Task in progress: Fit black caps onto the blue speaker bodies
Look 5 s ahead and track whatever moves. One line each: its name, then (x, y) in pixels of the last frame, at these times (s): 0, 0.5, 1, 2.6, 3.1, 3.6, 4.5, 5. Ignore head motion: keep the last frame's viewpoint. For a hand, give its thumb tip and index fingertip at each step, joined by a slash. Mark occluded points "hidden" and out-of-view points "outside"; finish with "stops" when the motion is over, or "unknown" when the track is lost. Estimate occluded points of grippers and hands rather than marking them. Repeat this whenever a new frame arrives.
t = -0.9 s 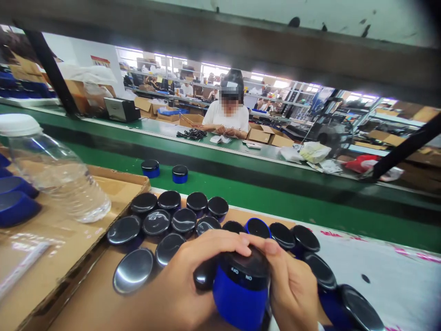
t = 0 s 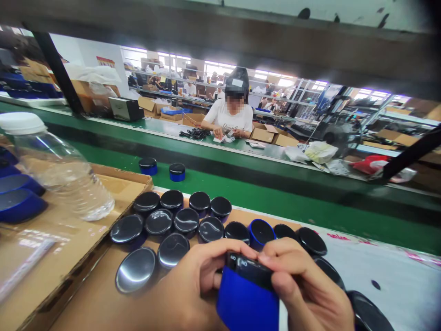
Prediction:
blue speaker with black cap: (249, 292) (247, 292) (245, 296) hidden (228, 180) stops
blue speaker with black cap: (220, 209) (220, 209) (220, 209) (239, 206) (252, 243) (255, 257) (246, 271) (243, 262)
left hand: outside/(258, 259) outside/(256, 257) (232, 301)/(253, 246) unknown
right hand: (274, 282)/(264, 275) (299, 238)/(278, 247) (277, 267)/(244, 215) (233, 212)/(237, 189) (267, 235)/(251, 217) (276, 243)/(252, 218) (274, 238)/(239, 220) (262, 232)/(236, 214)

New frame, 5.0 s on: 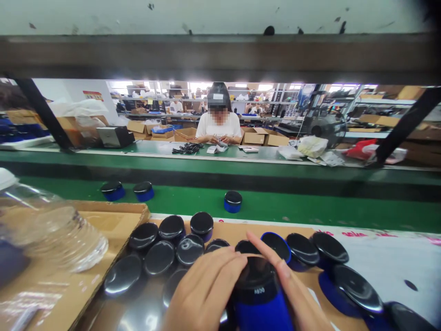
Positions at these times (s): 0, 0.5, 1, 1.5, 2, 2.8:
blue speaker with black cap: (260, 296) (269, 299) (264, 292) (264, 295) (256, 262) (258, 206)
left hand: (239, 302)/(247, 260) (234, 280)/(253, 260) outside/(263, 270) (268, 329)/(267, 271) (225, 292)/(235, 257) outside/(225, 277)
right hand: (275, 255)/(243, 235) (287, 249)/(253, 233) (258, 262)/(247, 236) (302, 255)/(254, 242) (250, 267)/(260, 239) (262, 193)/(252, 194)

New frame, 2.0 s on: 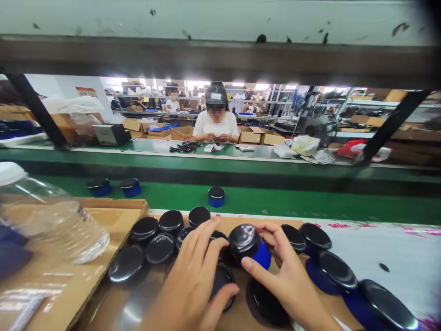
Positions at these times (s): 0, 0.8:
blue speaker with black cap: (249, 248) (253, 200)
left hand: (222, 276)/(230, 245) (220, 330)/(222, 265)
right hand: (244, 253)/(253, 229) (256, 188)/(247, 189)

